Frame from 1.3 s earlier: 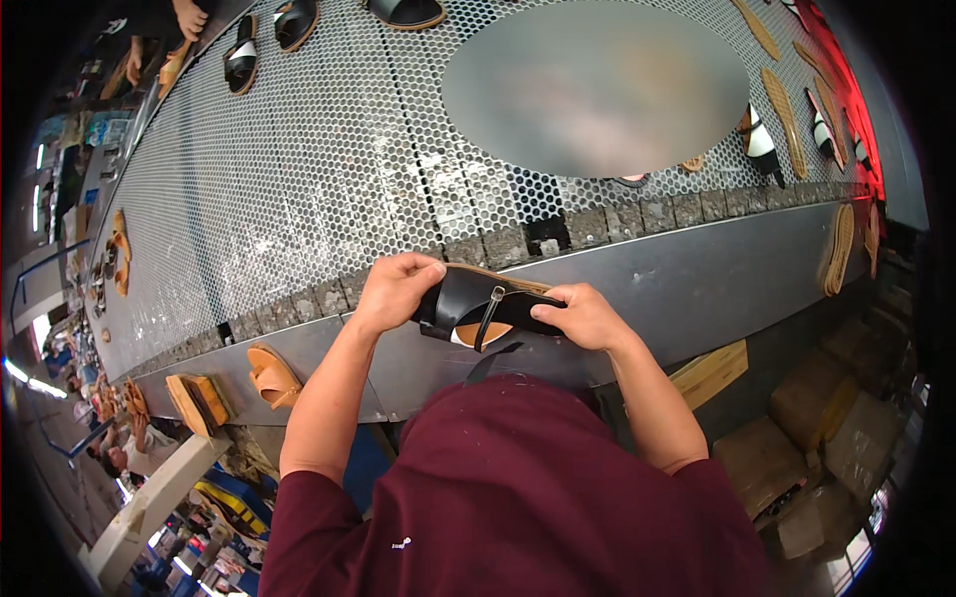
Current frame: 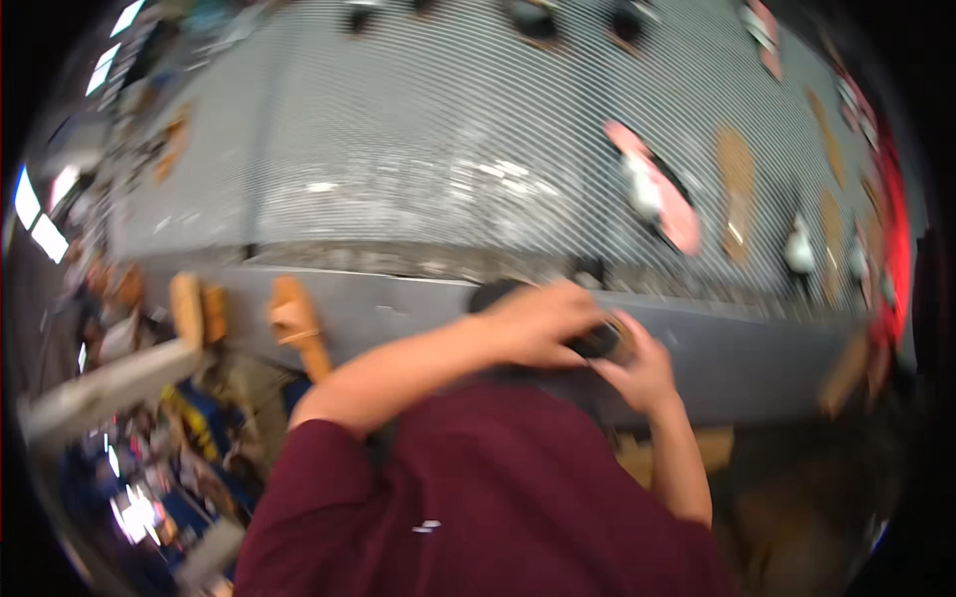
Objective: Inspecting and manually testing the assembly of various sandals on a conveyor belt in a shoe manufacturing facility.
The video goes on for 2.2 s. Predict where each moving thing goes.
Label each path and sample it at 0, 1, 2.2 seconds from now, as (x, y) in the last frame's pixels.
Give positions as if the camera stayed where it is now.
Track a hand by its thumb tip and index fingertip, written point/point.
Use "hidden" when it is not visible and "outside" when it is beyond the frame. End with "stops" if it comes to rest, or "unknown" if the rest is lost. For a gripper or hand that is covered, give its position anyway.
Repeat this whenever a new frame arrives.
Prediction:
black sandal with tan sole: (550, 319) (565, 324) (612, 306)
left hand: (576, 364)/(607, 319) (583, 362)/(620, 322) (647, 264)/(640, 262)
right hand: (594, 365)/(614, 311) (605, 361)/(626, 318) (661, 278)/(652, 272)

